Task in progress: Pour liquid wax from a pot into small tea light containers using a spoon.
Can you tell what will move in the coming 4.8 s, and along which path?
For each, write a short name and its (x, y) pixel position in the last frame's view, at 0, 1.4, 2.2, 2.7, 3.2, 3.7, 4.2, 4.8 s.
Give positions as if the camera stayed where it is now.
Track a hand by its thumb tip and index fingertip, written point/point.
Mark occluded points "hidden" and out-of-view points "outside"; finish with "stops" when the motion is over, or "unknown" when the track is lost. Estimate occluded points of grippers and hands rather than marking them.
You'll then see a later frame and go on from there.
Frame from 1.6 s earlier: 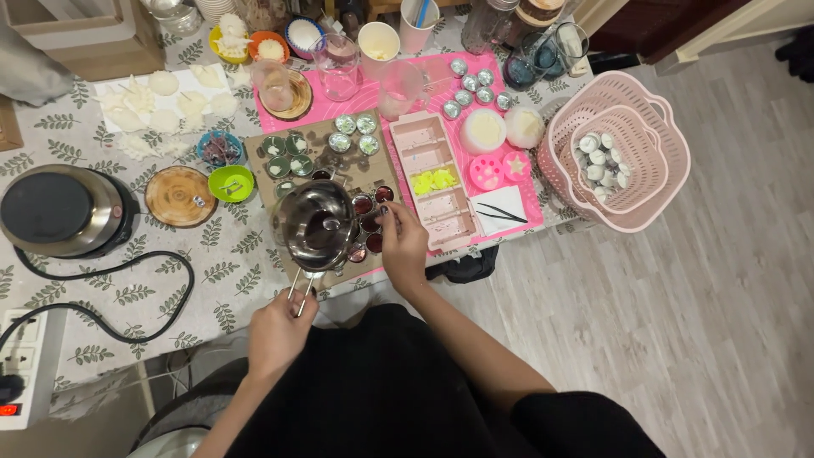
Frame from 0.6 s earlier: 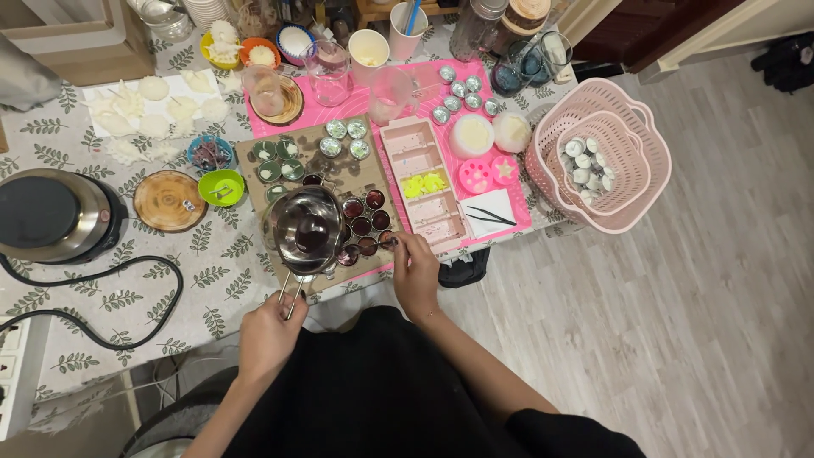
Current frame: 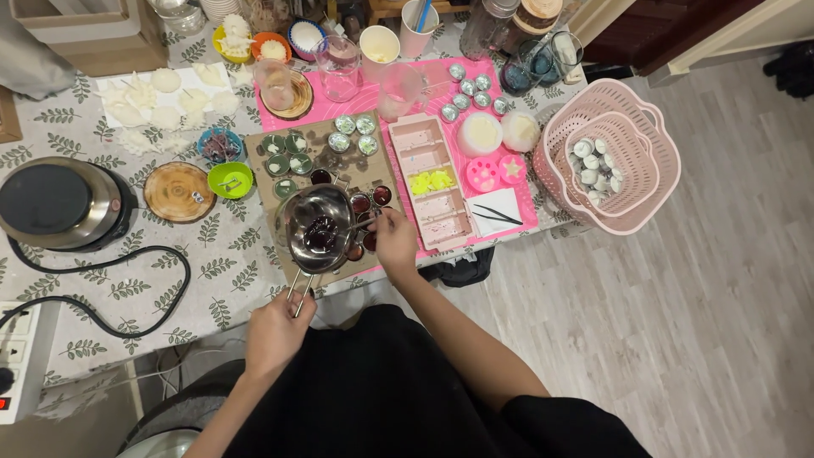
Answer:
stainless steel melting pot: (317, 228) (304, 234) (289, 235) stops
small metal spoon: (352, 228) (343, 232) (356, 237) (338, 237) (364, 242) (341, 230) (343, 237) (353, 245)
left hand: (309, 299)/(299, 302) (297, 305)/(286, 307) stops
right hand: (380, 215)/(375, 215) (368, 215)/(362, 215) (387, 235)/(381, 227) (370, 223)/(362, 222) (395, 231)/(390, 229) (370, 227)/(366, 218) (378, 225)/(370, 225) (383, 244)/(382, 235)

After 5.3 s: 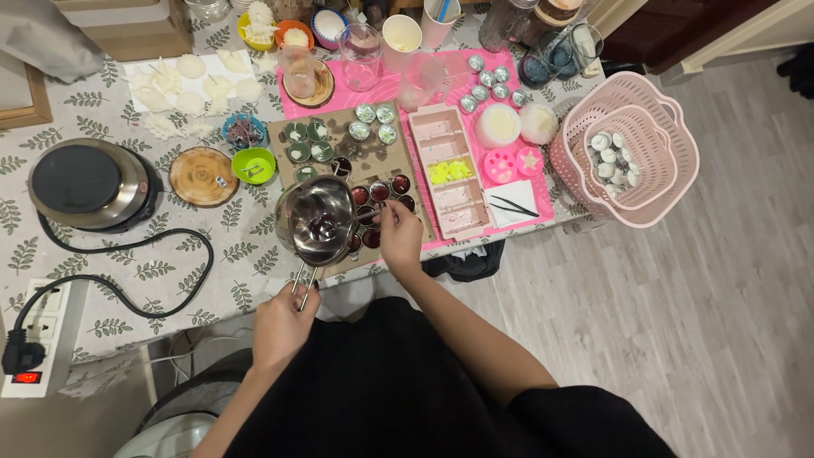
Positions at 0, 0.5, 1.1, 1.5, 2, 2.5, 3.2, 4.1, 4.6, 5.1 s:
stainless steel melting pot: (318, 220) (294, 226) (285, 231) (295, 231) (289, 228) (285, 226) (292, 225) (291, 227) (291, 225) (282, 223)
small metal spoon: (356, 219) (358, 230) (360, 227) (339, 218) (353, 231) (349, 229) (335, 231) (333, 211) (338, 232) (354, 240)
left hand: (315, 291)/(304, 293) (297, 299)/(288, 304) (293, 303)/(283, 308) (295, 303)/(286, 309) (290, 299)/(279, 306) stops
right hand: (385, 206)/(381, 202) (388, 217)/(380, 219) (388, 219)/(383, 215) (366, 207)/(363, 200) (385, 216)/(377, 218) (378, 225)/(372, 216) (368, 215)/(361, 217) (358, 208)/(354, 197) (370, 219)/(362, 222) (386, 238)/(384, 228)

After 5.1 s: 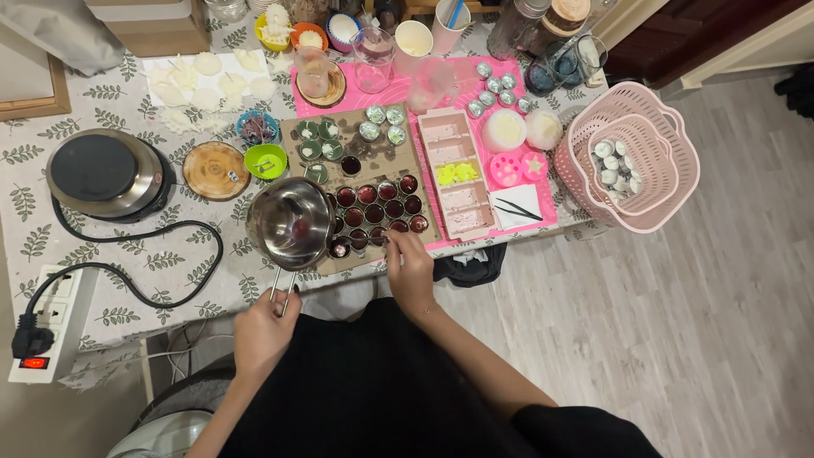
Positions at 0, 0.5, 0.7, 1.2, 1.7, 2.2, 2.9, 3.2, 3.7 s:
stainless steel melting pot: (291, 223) (302, 207) (316, 192) (341, 181) (363, 189) (362, 195) (358, 190) (352, 183) (351, 184)
small metal spoon: (362, 240) (398, 237) (404, 237) (410, 233) (418, 226) (422, 219) (424, 210) (418, 198) (407, 179)
left hand: (294, 296)/(285, 302) (304, 280)/(298, 288) (314, 262)/(306, 269) (329, 248)/(320, 252) (336, 252)/(322, 253) (329, 257)/(317, 257) (330, 253)/(317, 255) (331, 249)/(318, 254) (337, 251)/(324, 257)
right hand: (393, 240)/(391, 230) (435, 241)/(425, 238) (440, 243)/(429, 240) (447, 238)/(435, 239) (452, 229)/(440, 230) (458, 223)/(447, 221) (445, 211)/(444, 205) (437, 201)/(436, 192) (430, 172)/(425, 174)

